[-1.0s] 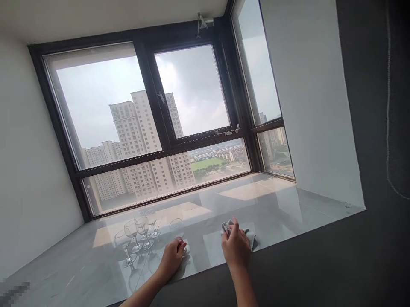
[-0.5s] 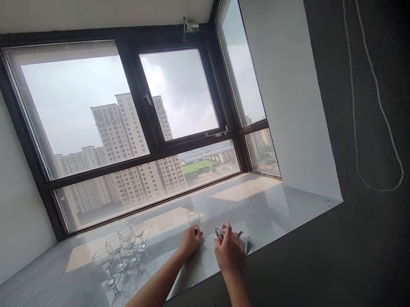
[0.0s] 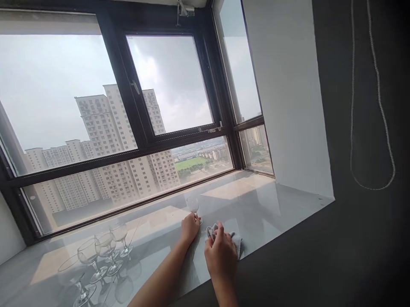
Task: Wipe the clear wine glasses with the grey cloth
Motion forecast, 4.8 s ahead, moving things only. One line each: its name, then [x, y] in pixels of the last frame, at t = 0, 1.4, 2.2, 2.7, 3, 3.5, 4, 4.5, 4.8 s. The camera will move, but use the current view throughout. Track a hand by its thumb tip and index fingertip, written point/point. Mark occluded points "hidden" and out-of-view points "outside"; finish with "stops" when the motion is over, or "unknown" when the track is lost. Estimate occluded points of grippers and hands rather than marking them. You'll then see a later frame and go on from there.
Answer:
clear wine glass: [75, 279] [75, 279] [75, 279] [75, 279] [75, 279] [78, 280] [77, 280] [103, 283] [145, 255]
left hand: [198, 218]/[197, 220] [196, 218]/[195, 222] [195, 219]/[195, 220] [178, 240]/[181, 234] [112, 293]/[120, 293] [82, 297]/[81, 298] [85, 297]/[83, 303] [108, 301]/[105, 304] [151, 272]/[148, 275]

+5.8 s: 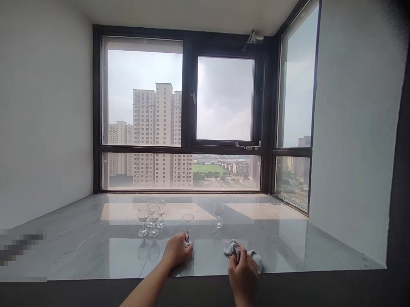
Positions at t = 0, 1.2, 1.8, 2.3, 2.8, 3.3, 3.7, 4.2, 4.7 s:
right hand: [236, 253]/[238, 245] [234, 263]/[237, 253] [233, 263]/[235, 253] [232, 262]/[235, 252] [231, 262]/[236, 252] [232, 263]/[237, 252] [233, 266]/[236, 254] stops

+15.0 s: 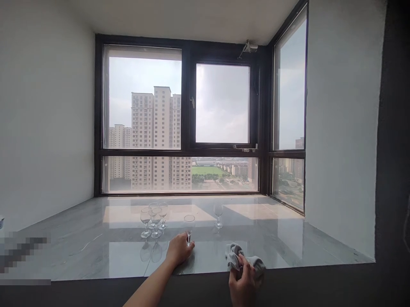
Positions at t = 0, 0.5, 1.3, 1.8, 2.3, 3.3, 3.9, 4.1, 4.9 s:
clear wine glass: [189, 226] [189, 226] [189, 226] [191, 227] [195, 235] [191, 232] [190, 229] stops
grey cloth: [244, 259] [244, 259] [246, 261] [245, 261] [198, 228] [191, 227] [218, 259] [231, 260] [232, 261]
right hand: [234, 264]/[238, 257] [236, 263]/[247, 254] [237, 261]/[256, 254] [243, 263]/[252, 254] [202, 231]/[196, 215] [195, 226]/[195, 218] [220, 266]/[225, 255] [231, 264]/[236, 254] [231, 265]/[234, 256]

